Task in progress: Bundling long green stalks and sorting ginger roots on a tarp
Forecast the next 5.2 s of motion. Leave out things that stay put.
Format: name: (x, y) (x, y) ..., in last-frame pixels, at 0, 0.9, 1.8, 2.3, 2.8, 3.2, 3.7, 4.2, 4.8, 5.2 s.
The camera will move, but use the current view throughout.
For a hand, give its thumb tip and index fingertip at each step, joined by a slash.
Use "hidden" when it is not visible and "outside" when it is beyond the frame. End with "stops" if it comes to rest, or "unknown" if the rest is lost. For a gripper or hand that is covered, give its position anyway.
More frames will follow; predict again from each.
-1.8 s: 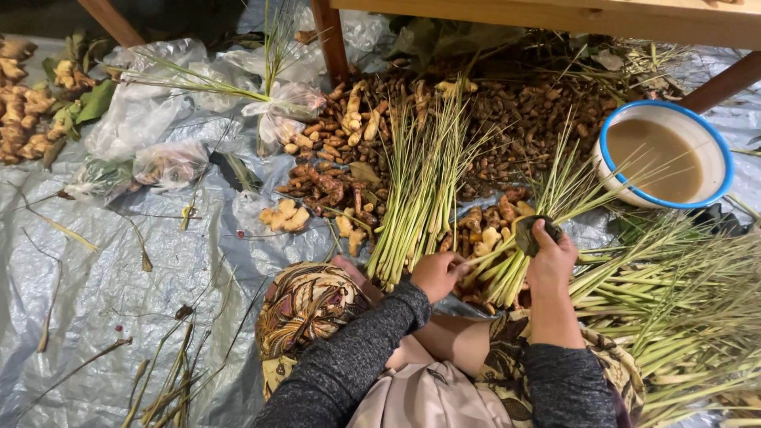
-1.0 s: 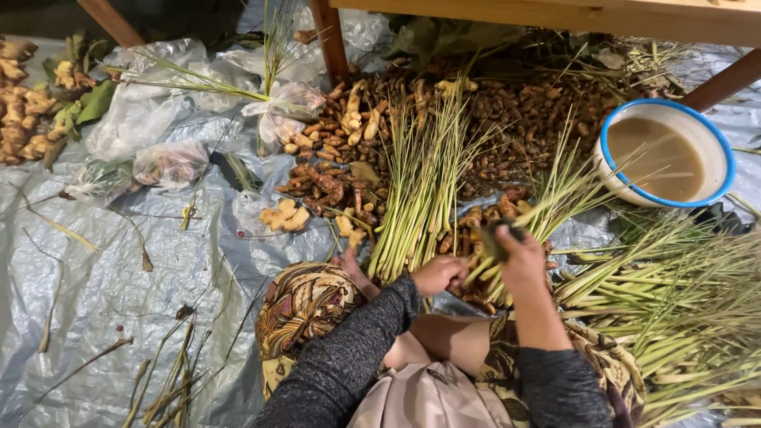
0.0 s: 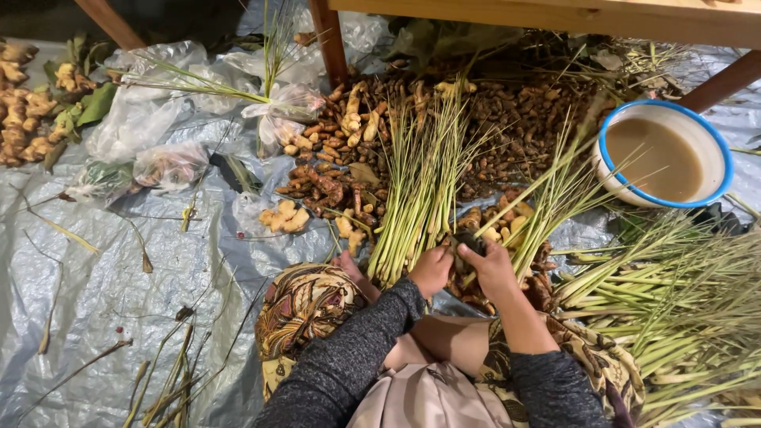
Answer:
dark scrubbing pad: (467, 247) (521, 232) (528, 235) (520, 234) (484, 248) (526, 236) (471, 250) (511, 240) (536, 248) (546, 230)
long green lemongrass stalk: (511, 206) (493, 254) (499, 254) (491, 256) (516, 218) (495, 255) (493, 207) (492, 257) hidden hidden
left hand: (455, 263)/(452, 268) (467, 270)/(463, 276) (477, 282)/(470, 300) (472, 273)/(467, 269) (466, 264)/(466, 279) (476, 281)/(474, 295) (463, 261)/(464, 282) (477, 276)/(472, 295) (441, 270)/(435, 256) (431, 267)/(427, 271)
right hand: (457, 249)/(463, 247) (516, 223)/(518, 229) (527, 223)/(530, 228) (519, 218)/(522, 223) (483, 236)/(486, 239) (532, 220)/(532, 227) (459, 264)/(467, 253) (507, 229)/(508, 234) (524, 243)/(543, 250) (540, 223)/(552, 230)

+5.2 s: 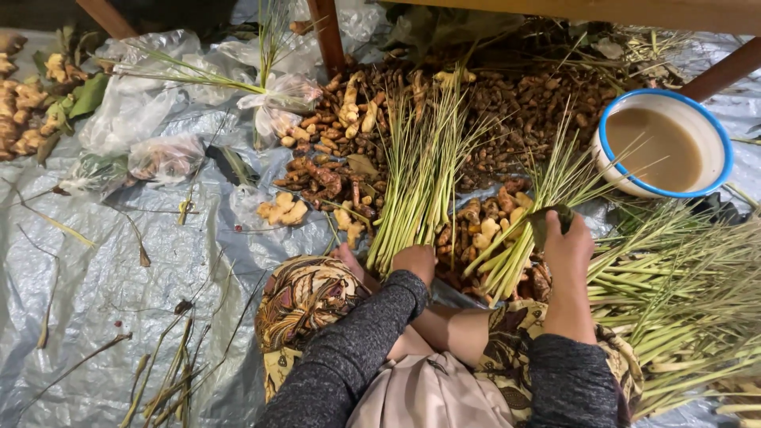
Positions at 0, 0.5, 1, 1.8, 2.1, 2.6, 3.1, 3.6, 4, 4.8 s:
dark scrubbing pad: (548, 222) (520, 231) (470, 240) (540, 225) (471, 240) (491, 239) (508, 229) (452, 265) (513, 232) (460, 264)
long green lemongrass stalk: hidden hidden hidden (508, 246) (497, 204) (499, 204) (496, 252) (456, 216) (505, 258) (464, 212)
left hand: (432, 260)/(428, 265) (433, 248)/(418, 243) (450, 244)/(446, 242) (481, 277)/(479, 279) (473, 247)/(466, 253) (473, 275)/(475, 293) (464, 308)/(469, 325) (450, 281)/(451, 292) (478, 308)/(480, 323) (446, 271)/(452, 284)
right hand: (542, 215)/(554, 223) (536, 217)/(527, 219) (470, 231)/(475, 231) (544, 211)/(545, 219) (460, 250)/(468, 249) (480, 233)/(486, 240) (509, 217)/(507, 224) (442, 269)/(447, 266) (509, 218)/(511, 230) (447, 253)/(450, 254)

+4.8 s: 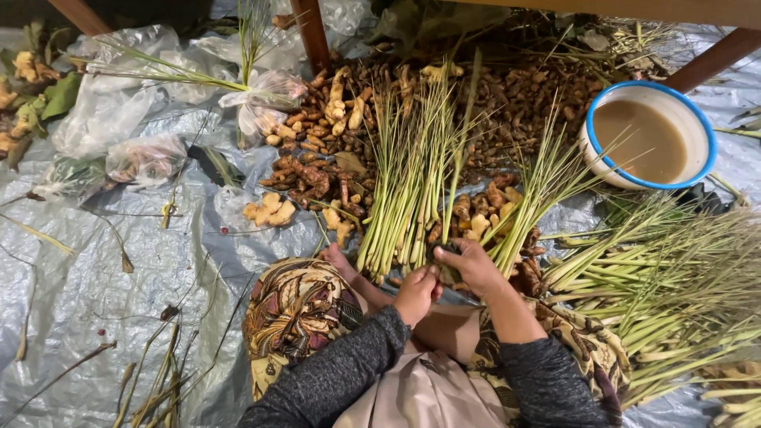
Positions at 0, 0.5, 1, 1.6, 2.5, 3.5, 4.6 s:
dark scrubbing pad: (448, 260) (502, 227) (440, 258) (494, 227) (454, 252) (444, 265) (488, 228)
long green lemongrass stalk: (451, 208) (494, 248) (440, 207) (489, 243) (460, 208) (448, 209) (483, 240)
left hand: (434, 268)/(441, 280) (464, 290)/(471, 309) (435, 268)/(450, 290) (467, 290)/(463, 322) (443, 268)/(449, 294) (438, 276)/(435, 277) (461, 299)/(464, 314)
right hand: (435, 250)/(438, 251) (501, 209)/(501, 219) (429, 267)/(436, 266) (493, 213)/(495, 222) (445, 248)/(450, 251) (435, 277)/(439, 265) (482, 215)/(487, 225)

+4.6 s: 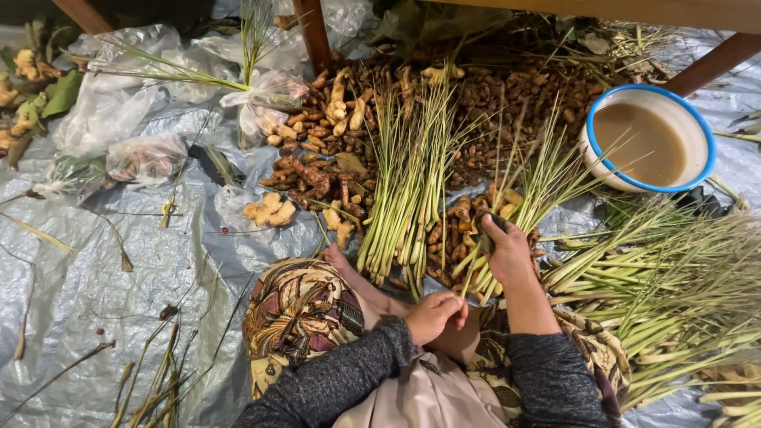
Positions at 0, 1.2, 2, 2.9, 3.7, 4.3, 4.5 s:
dark scrubbing pad: (489, 228) (497, 228) (461, 247) (444, 266) (503, 227) (444, 257) (462, 248)
long green lemongrass stalk: (484, 240) (487, 245) (476, 208) (452, 210) (493, 248) (459, 210) (473, 210)
left hand: (462, 299)/(465, 315) (462, 294)/(463, 311) (437, 265)/(447, 295) (436, 276)/(444, 289) (466, 297)/(464, 314) (434, 269)/(438, 283) (439, 266)/(440, 290)
right hand: (483, 216)/(488, 226) (491, 215)/(494, 227) (451, 239)/(456, 242) (433, 284)/(437, 266) (500, 214)/(500, 220) (430, 269)/(436, 261) (451, 241)/(455, 239)

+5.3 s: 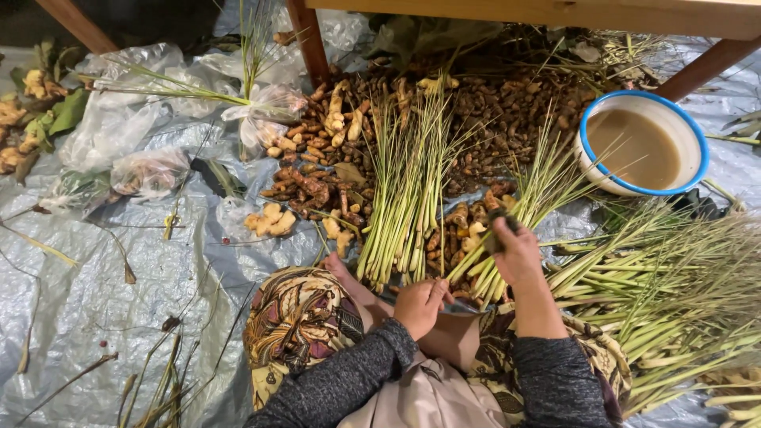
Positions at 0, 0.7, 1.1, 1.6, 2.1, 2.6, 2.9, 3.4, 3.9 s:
dark scrubbing pad: (498, 229) (481, 239) (498, 229) (443, 264) (499, 230) (495, 232) (442, 267) (490, 234) (500, 229)
long green lemongrass stalk: (486, 244) (482, 228) (483, 247) (447, 211) (488, 251) (485, 241) (450, 214) (486, 243) (483, 251)
left hand: (446, 280)/(449, 304) (453, 282)/(451, 316) (448, 292)/(442, 307) (426, 267)/(438, 294) (458, 289)/(452, 321) (449, 285)/(453, 312) (428, 274)/(437, 295) (456, 288)/(451, 321) (458, 301)/(447, 294)
right hand: (498, 220)/(498, 218) (470, 228)/(472, 235) (493, 217)/(494, 226) (429, 261)/(434, 262) (498, 217)/(498, 226) (492, 219)/(490, 223) (423, 282)/(431, 273) (482, 222)/(483, 227) (495, 216)/(495, 223)

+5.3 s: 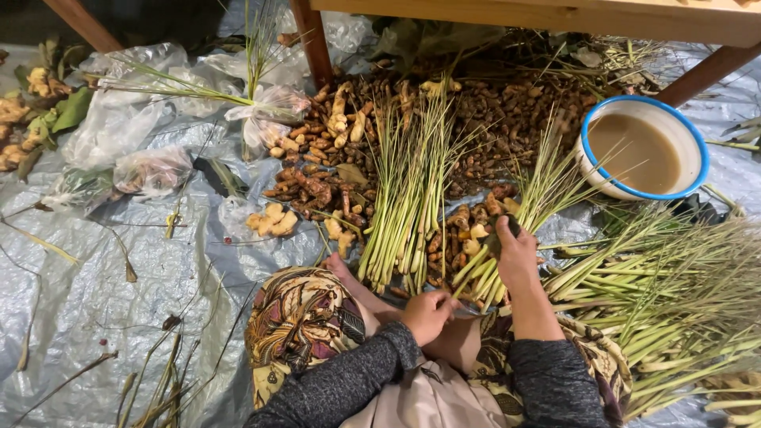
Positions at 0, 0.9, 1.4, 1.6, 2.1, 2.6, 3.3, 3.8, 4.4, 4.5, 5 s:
dark scrubbing pad: (502, 233) (512, 231) (529, 225) (477, 250) (479, 247) (504, 237) (478, 246) (510, 231) (453, 261) (466, 251) (507, 232)
long green lemongrass stalk: (486, 256) (499, 262) (502, 273) (480, 226) (487, 227) (493, 248) (481, 224) (491, 259) (461, 220) (472, 221) (487, 247)
left hand: (456, 302)/(453, 314) (472, 316)/(462, 335) (467, 329)/(464, 347) (454, 296)/(457, 316) (455, 291)/(451, 313) (449, 285)/(448, 310) (453, 286)/(451, 307) (462, 311)/(449, 304) (441, 277)/(448, 301) (450, 286)/(454, 309) (444, 297)/(443, 301)
right hand: (504, 220)/(494, 230) (510, 222)/(514, 224) (538, 213)/(523, 219) (472, 234)/(472, 237) (472, 234)/(472, 243) (501, 220)/(494, 227) (472, 234)/(473, 241) (507, 220)/(506, 225) (436, 262)/(446, 265) (452, 250)/(460, 254) (502, 218)/(502, 222)

